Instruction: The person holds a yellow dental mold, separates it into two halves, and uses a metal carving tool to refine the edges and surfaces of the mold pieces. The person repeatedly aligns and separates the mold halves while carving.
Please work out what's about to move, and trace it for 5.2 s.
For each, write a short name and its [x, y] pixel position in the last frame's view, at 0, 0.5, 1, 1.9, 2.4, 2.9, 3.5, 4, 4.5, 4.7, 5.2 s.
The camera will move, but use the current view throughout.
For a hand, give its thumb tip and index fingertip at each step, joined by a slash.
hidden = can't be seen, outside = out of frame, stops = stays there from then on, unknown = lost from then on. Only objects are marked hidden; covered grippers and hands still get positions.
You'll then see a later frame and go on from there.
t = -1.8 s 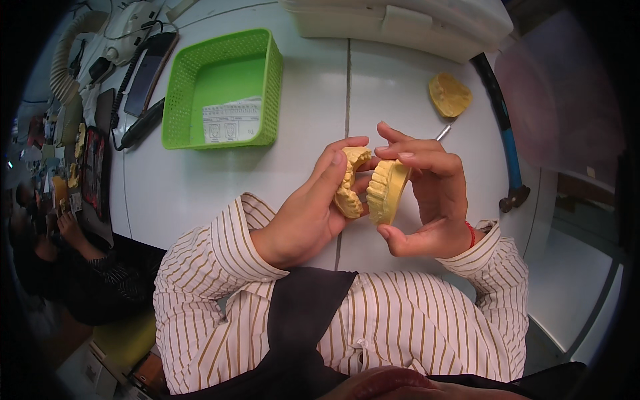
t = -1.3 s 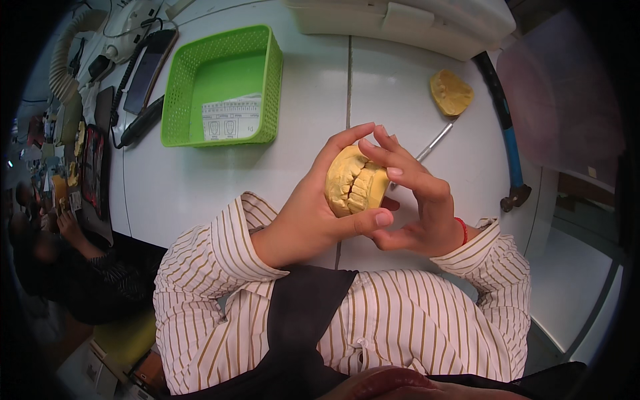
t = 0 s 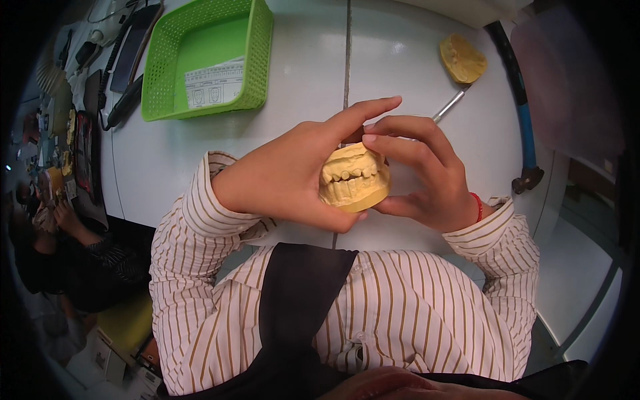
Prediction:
yellow upper dental mold with palate: [350, 162] [349, 162] [356, 166] [353, 174] [352, 177] [352, 175] [365, 185] [351, 198] [349, 194] [351, 195] [346, 181]
yellow horseshoe-shaped lower dental mold: [358, 192] [357, 186] [360, 196] [363, 203] [361, 206] [358, 204] [363, 213] [358, 221] [363, 216] [369, 216] [363, 206]
left hand: [351, 211]/[390, 109] [358, 211]/[392, 124] [357, 217]/[365, 156] [369, 236]/[367, 161] [368, 229]/[370, 158] [360, 215]/[368, 157] [354, 226]/[383, 165] [336, 239]/[383, 184] [351, 253]/[399, 183] [350, 267]/[400, 188] [350, 254]/[398, 160]
right hand: [374, 198]/[365, 144] [371, 190]/[365, 192] [373, 197]/[371, 199] [384, 211]/[376, 198] [380, 216]/[374, 198] [381, 212]/[372, 195] [380, 208]/[378, 187] [363, 224]/[372, 165] [363, 226]/[392, 173] [366, 225]/[402, 176] [368, 214]/[394, 186]

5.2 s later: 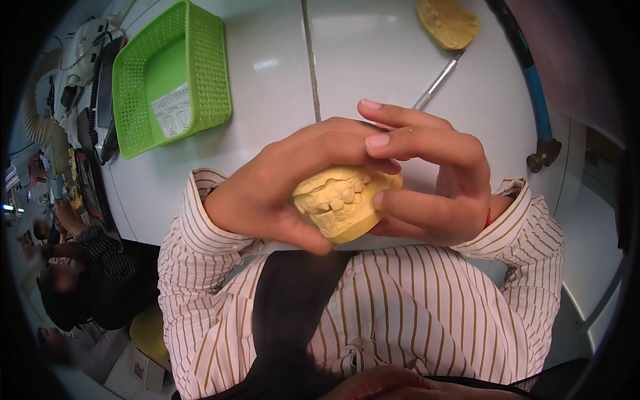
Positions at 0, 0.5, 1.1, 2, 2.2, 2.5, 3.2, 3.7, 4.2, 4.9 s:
yellow upper dental mold with palate: [329, 190] [320, 157] [345, 178] [335, 199] [331, 242] [332, 239] [323, 247] [325, 240] [323, 243] [327, 249]
yellow horseshoe-shaped lower dental mold: [352, 215] [348, 184] [372, 191] [371, 194] [370, 214] [371, 213] [368, 218] [366, 218] [367, 232] [370, 235]
left hand: [346, 265]/[384, 160] [365, 210]/[358, 129] [377, 218]/[374, 143] [363, 222]/[362, 197] [366, 214]/[363, 182] [369, 218]/[370, 174] [361, 224]/[363, 191] [376, 231]/[373, 173] [373, 242]/[376, 186] [363, 239]/[384, 197]
right hand: [363, 218]/[380, 194] [377, 177]/[361, 153] [393, 189]/[381, 166] [376, 219]/[365, 230] [378, 231]/[371, 239] [378, 235]/[373, 242] [380, 242]/[378, 236] [375, 233]/[374, 232] [365, 248]/[371, 257] [373, 248]/[376, 265]

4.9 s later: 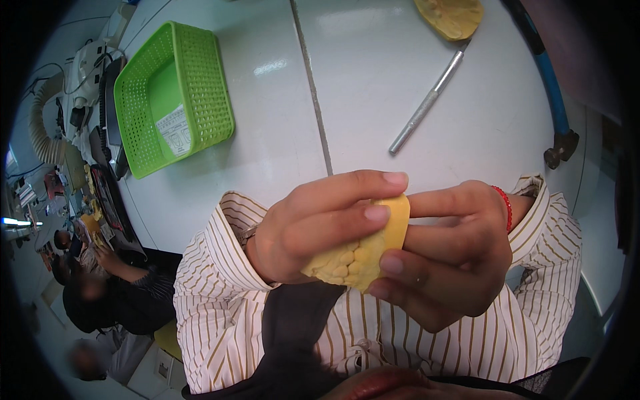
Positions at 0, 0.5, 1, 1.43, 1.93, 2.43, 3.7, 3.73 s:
yellow upper dental mold with palate: [331, 263] [334, 252] [330, 257] [332, 242] [332, 237] [334, 222] [332, 237] [333, 237]
yellow horseshoe-shaped lower dental mold: [377, 247] [382, 237] [379, 245] [377, 230] [368, 234] [369, 222] [371, 238] [372, 238]
left hand: [370, 249]/[388, 212] [383, 262]/[395, 192] [380, 292]/[404, 193] [378, 284]/[394, 169] [365, 268]/[392, 188] [377, 275]/[383, 174] [374, 256]/[405, 191] [374, 257]/[405, 190]
right hand: [381, 259]/[381, 278] [379, 261]/[382, 263] [386, 250]/[384, 278] [392, 250]/[386, 246] [390, 238]/[384, 237] [385, 224]/[382, 217] [385, 245]/[380, 252] [385, 245]/[381, 252]

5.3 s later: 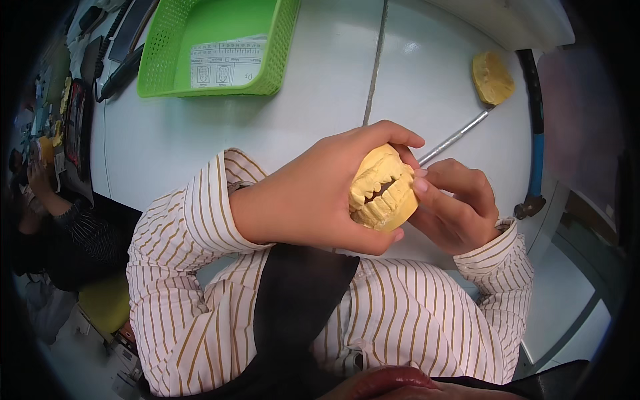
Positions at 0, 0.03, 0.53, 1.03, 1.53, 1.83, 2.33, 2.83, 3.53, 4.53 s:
yellow upper dental mold with palate: [374, 171] [376, 169] [403, 154] [394, 173] [389, 190] [387, 197] [402, 175] [383, 177] [407, 187] [381, 133]
yellow horseshoe-shaped lower dental mold: [391, 203] [391, 202] [418, 189] [417, 196] [415, 208] [415, 214] [415, 209] [405, 198] [413, 222] [443, 178]
left hand: [390, 239]/[423, 145] [390, 239]/[423, 147] [433, 226]/[426, 162] [444, 126]/[442, 183] [437, 136]/[436, 184] [440, 149]/[432, 178] [414, 246]/[421, 168] [435, 122]/[429, 179] [404, 235]/[446, 177] [436, 209]/[424, 108]
right hand: [406, 203]/[408, 181] [404, 202]/[408, 181] [419, 188]/[430, 166] [425, 176]/[437, 152] [422, 183]/[438, 164] [421, 187]/[437, 166] [414, 199]/[428, 174] [412, 184]/[429, 162] [425, 205]/[428, 197] [442, 156]/[468, 144]

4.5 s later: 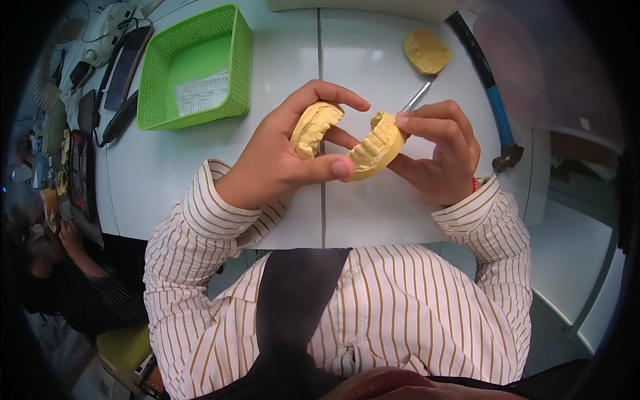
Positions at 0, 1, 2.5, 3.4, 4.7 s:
yellow upper dental mold with palate: [313, 127] [305, 109] hidden [371, 144] hidden
yellow horseshoe-shaped lower dental mold: [377, 149] [377, 51] [380, 77] stops
metal carving knife: [416, 97] [416, 97] [380, 100] [417, 162] [280, 193]
left hand: [361, 170]/[357, 100] [289, 71]/[344, 80] unknown
right hand: [388, 137]/[399, 116] [360, 67]/[369, 38] [390, 66]/[383, 65] [440, 161]/[447, 156] [306, 163]/[286, 139]

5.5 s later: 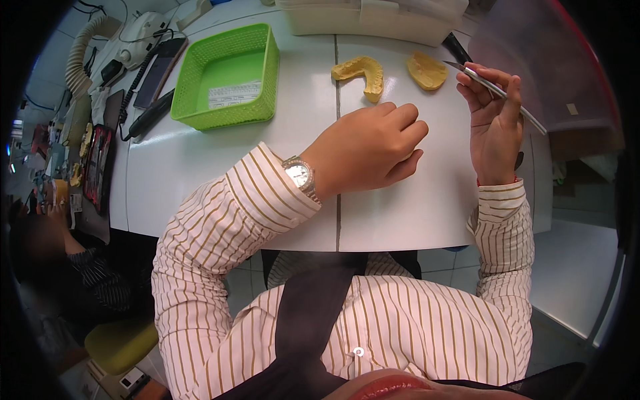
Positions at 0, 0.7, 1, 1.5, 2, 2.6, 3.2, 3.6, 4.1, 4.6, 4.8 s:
yellow upper dental mold with palate: hidden [384, 175] [392, 184] [410, 186] [411, 205] [413, 214] [405, 218] [406, 219] [404, 222] stops
metal carving knife: [497, 92] [488, 158] [492, 170] [488, 179] [478, 240] [477, 238] [475, 241] [477, 241] [477, 245] [473, 249] [467, 252]
left hand: [408, 153]/[409, 138] [378, 141]/[411, 164] [383, 149]/[417, 169] [422, 191]/[420, 166] [412, 236]/[415, 170] [396, 292]/[420, 174] [400, 292]/[423, 186] [399, 296]/[426, 189] [401, 297]/[424, 191] stops
right hand: [517, 74]/[484, 70] [451, 153]/[457, 137] [458, 166]/[462, 154] [448, 176]/[454, 159] [431, 218]/[440, 206] [430, 223]/[440, 213] [430, 225]/[440, 216] [431, 227]/[442, 215] [430, 229]/[442, 219] [428, 230]/[438, 219] [429, 233]/[435, 217]

